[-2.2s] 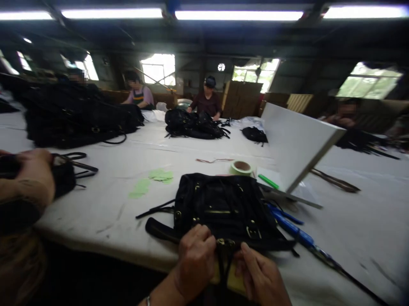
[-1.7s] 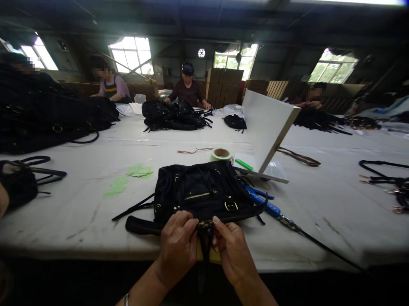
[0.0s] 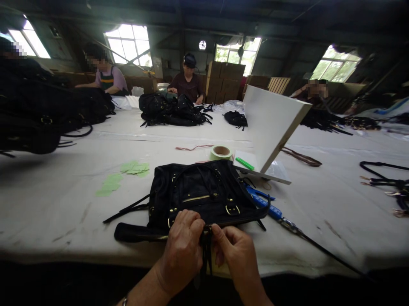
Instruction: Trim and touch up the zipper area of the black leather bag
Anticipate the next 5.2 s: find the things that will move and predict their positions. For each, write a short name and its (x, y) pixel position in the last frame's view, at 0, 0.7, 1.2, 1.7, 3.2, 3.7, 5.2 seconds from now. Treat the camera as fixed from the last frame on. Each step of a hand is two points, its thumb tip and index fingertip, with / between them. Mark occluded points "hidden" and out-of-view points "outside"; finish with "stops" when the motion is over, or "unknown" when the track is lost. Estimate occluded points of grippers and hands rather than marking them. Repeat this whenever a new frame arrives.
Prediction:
left hand: (198, 230)/(207, 230) (199, 231)/(206, 232) (199, 232)/(205, 236) (200, 231)/(202, 239) (193, 226)/(190, 238) (194, 227)/(188, 239) (190, 229)/(187, 241)
right hand: (212, 224)/(215, 246) (212, 232)/(212, 233) (212, 231)/(213, 240) (210, 230)/(210, 241) (207, 233)/(209, 239) (198, 239)/(200, 248) (205, 235)/(208, 253)

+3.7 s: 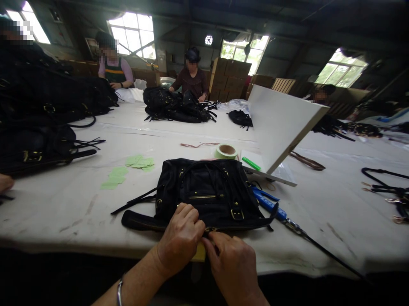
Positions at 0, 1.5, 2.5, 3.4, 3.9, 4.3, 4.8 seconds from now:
left hand: (204, 224)/(197, 236) (199, 226)/(196, 238) (196, 233)/(199, 233) stops
right hand: (208, 236)/(209, 245) (214, 233)/(217, 250) (215, 210)/(214, 217) (216, 202)/(213, 207) (214, 203)/(212, 210) (215, 203)/(211, 209) (215, 199)/(214, 205)

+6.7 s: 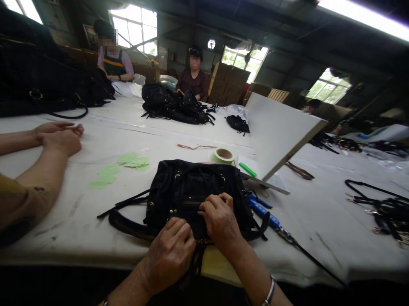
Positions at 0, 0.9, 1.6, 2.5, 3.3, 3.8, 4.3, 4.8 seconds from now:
green lighter: (247, 169) (247, 169) (241, 184) (214, 209) (206, 214) (201, 214) (200, 213) (220, 215)
left hand: (189, 240)/(193, 243) (194, 214)/(193, 216) (188, 211)/(196, 214) (187, 206)/(190, 214) (179, 204)/(180, 209) stops
right hand: (202, 209)/(200, 213) (252, 174)/(247, 172) (239, 189)/(237, 189) (205, 211)/(216, 219) (202, 216)/(209, 218) (198, 214)/(204, 219) (196, 214)/(205, 219) (216, 217)/(223, 220)

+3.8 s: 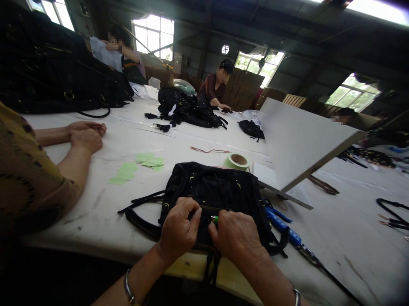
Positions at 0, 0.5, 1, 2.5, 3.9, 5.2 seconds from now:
green lighter: (219, 220) (216, 220) (239, 225) (223, 220) (217, 220) (267, 177)
right hand: (216, 220)/(222, 226) (214, 220)/(222, 226) (235, 226)/(242, 230) (222, 221)/(230, 228) (214, 219)/(220, 229) (269, 180)/(269, 179)

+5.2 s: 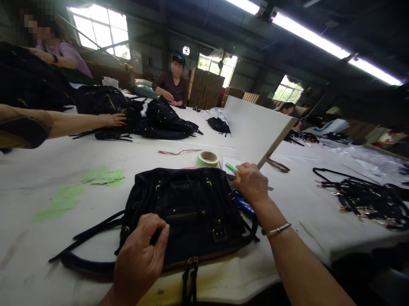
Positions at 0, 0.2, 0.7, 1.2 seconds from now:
right hand: (236, 172)/(236, 171) (213, 207)/(203, 199) (203, 245)/(194, 229) (186, 253)/(192, 230)

